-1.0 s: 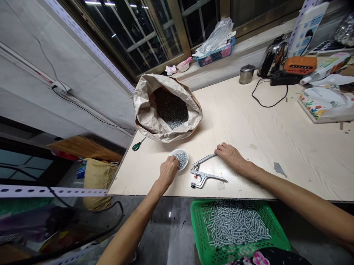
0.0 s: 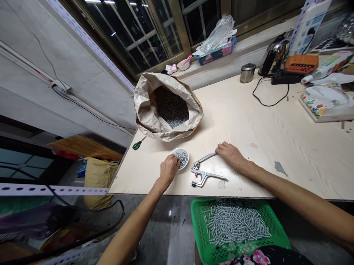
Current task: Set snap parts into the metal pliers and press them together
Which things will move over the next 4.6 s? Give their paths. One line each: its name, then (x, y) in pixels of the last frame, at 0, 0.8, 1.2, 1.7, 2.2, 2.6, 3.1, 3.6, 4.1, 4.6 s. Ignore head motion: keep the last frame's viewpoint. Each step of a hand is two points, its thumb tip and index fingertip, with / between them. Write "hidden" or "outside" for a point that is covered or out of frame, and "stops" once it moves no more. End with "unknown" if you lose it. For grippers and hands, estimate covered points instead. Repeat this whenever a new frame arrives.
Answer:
silver metal snap pliers: (204, 173) (204, 173) (204, 174) (204, 175) (206, 177) (206, 177) (206, 176) (214, 171) (203, 173) (214, 165)
small metal snap part: hidden (191, 173) (196, 177) (197, 180) (200, 186) (200, 186) hidden hidden hidden hidden
left hand: (179, 160)/(178, 162) (193, 173)/(193, 174) (197, 176)/(195, 178) (200, 179)/(196, 183) (205, 186)/(200, 188) (206, 186)/(199, 189) (204, 181)/(200, 175) (214, 175)/(213, 170) (219, 179)/(224, 175) (223, 175)/(224, 172)
right hand: (221, 152)/(219, 155) (209, 177)/(211, 174) (213, 173)/(214, 176) (214, 171)/(215, 175) (213, 179)/(214, 173) (216, 180)/(207, 157) (217, 179)/(213, 166) (220, 174)/(219, 170) (222, 164)/(218, 160) (228, 152)/(224, 151)

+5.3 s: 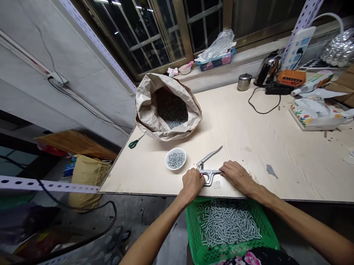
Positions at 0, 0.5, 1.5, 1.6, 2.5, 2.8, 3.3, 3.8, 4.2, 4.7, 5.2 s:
silver metal snap pliers: (209, 172) (208, 172) (207, 171) (208, 171) (206, 173) (207, 173) (207, 173) (206, 176) (206, 179) stops
small metal snap part: hidden hidden hidden hidden (195, 176) (198, 178) (198, 177) (198, 182) (198, 187) stops
left hand: (200, 176)/(200, 180) (205, 188)/(204, 188) (171, 159)/(170, 161) (171, 159)/(171, 160) (196, 175)/(194, 175) (199, 177)/(198, 178) (200, 176)/(199, 176) (200, 183)/(193, 188) (200, 187)/(197, 191) stops
right hand: (222, 172)/(221, 174) (220, 173)/(221, 174) (220, 173)/(220, 175) (220, 173)/(220, 175) (220, 172)/(220, 175) (221, 172)/(221, 175) (221, 171)/(221, 176) (219, 173)/(221, 177) (216, 187)/(211, 167) (216, 182)/(210, 161) (218, 183)/(211, 161)

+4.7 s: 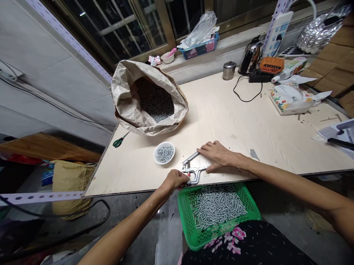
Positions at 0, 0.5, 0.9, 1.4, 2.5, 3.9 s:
silver metal snap pliers: (196, 169) (196, 170) (196, 170) (205, 161) (191, 168) (195, 159)
left hand: (191, 178)/(186, 182) (191, 178)/(186, 182) (189, 174)/(187, 178) (206, 170)/(205, 154) (206, 174)/(207, 168) (160, 148)/(160, 148)
right hand: (205, 171)/(198, 153) (207, 172)/(199, 152) (205, 170)/(198, 156) (213, 171)/(207, 157) (208, 146)/(206, 146) (208, 154)/(207, 157)

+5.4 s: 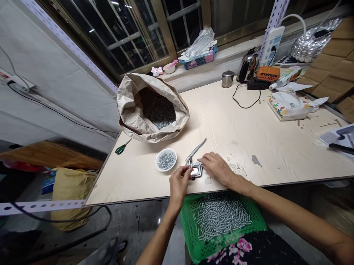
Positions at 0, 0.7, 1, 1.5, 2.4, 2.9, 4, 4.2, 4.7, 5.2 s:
silver metal snap pliers: (196, 164) (198, 166) (198, 167) (199, 173) (199, 173) (206, 164) (199, 176) (200, 175) (200, 171) (200, 171)
small metal snap part: (191, 169) (191, 174) (191, 176) (193, 182) (193, 184) hidden hidden hidden hidden hidden
left hand: (192, 169)/(192, 167) (193, 171)/(191, 177) (196, 174)/(191, 179) (198, 183)/(193, 185) (197, 181)/(193, 186) (208, 171)/(206, 157) (193, 176)/(192, 179) (194, 181)/(190, 185) (175, 168)/(176, 170) (164, 157)/(166, 158)
right hand: (202, 165)/(199, 163) (210, 163)/(212, 167) (210, 164)/(212, 168) (210, 176)/(207, 166) (212, 172)/(204, 157) (214, 172)/(207, 158) (207, 168)/(206, 165) (210, 177)/(208, 176) (210, 168)/(209, 170) (210, 168)/(209, 170)

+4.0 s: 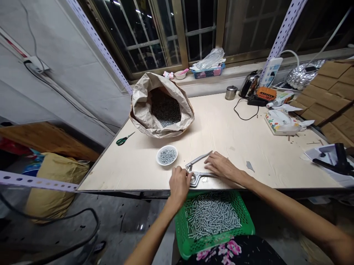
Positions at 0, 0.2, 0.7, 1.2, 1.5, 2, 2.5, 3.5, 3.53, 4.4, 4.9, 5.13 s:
silver metal snap pliers: (197, 174) (198, 173) (199, 170) (199, 170) (199, 170) (198, 167) (197, 165) (198, 174) (198, 174) (198, 174) (204, 169) (207, 168)
small metal snap part: hidden hidden hidden hidden hidden (182, 163) (191, 171) (192, 181) (192, 181) (192, 182) hidden hidden
left hand: (192, 173)/(190, 176) (191, 179)/(187, 181) (176, 162)/(176, 165) (166, 153)/(168, 155) (166, 154)/(168, 155) (183, 164)/(182, 164) (192, 171)/(191, 172) (194, 182)/(192, 183) (194, 182)/(192, 183) (194, 182)/(192, 183) (206, 176)/(205, 162) (206, 173)/(205, 167)
right hand: (206, 167)/(205, 164) (207, 176)/(206, 175) (209, 167)/(206, 170) (208, 168)/(207, 170) (208, 167)/(207, 169) (205, 162)/(208, 168) (204, 165)/(205, 167) (205, 171)/(207, 172) (205, 171)/(208, 172) (209, 177)/(201, 157) (210, 176)/(202, 158) (212, 172)/(210, 166)

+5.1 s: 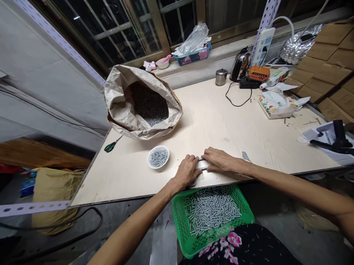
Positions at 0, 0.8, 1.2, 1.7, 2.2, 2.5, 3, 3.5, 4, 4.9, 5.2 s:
silver metal snap pliers: (201, 165) (188, 172) (189, 173) (187, 168) (187, 168) (187, 168) (187, 168) (186, 168) (186, 170) (187, 173) (187, 174)
small metal snap part: hidden hidden hidden hidden hidden (159, 154) (176, 174) (179, 173) (179, 177) (181, 182) (181, 182)
left hand: (201, 170)/(199, 163) (203, 178)/(207, 175) (184, 179)/(179, 184) (178, 174)/(178, 174) (156, 151)/(155, 152) (159, 154)/(160, 155) (176, 175)/(178, 177) (180, 171)/(180, 173) (180, 174)/(180, 178) (185, 182)/(176, 188) (186, 182)/(176, 187)
right hand: (206, 169)/(204, 163) (201, 151)/(200, 154) (200, 174)/(200, 172) (198, 165)/(199, 168) (197, 165)/(198, 167) (198, 165)/(198, 167) (197, 167)/(198, 167) (198, 165)/(199, 169) (198, 166)/(199, 169) (196, 168)/(199, 170) (196, 170)/(199, 170)

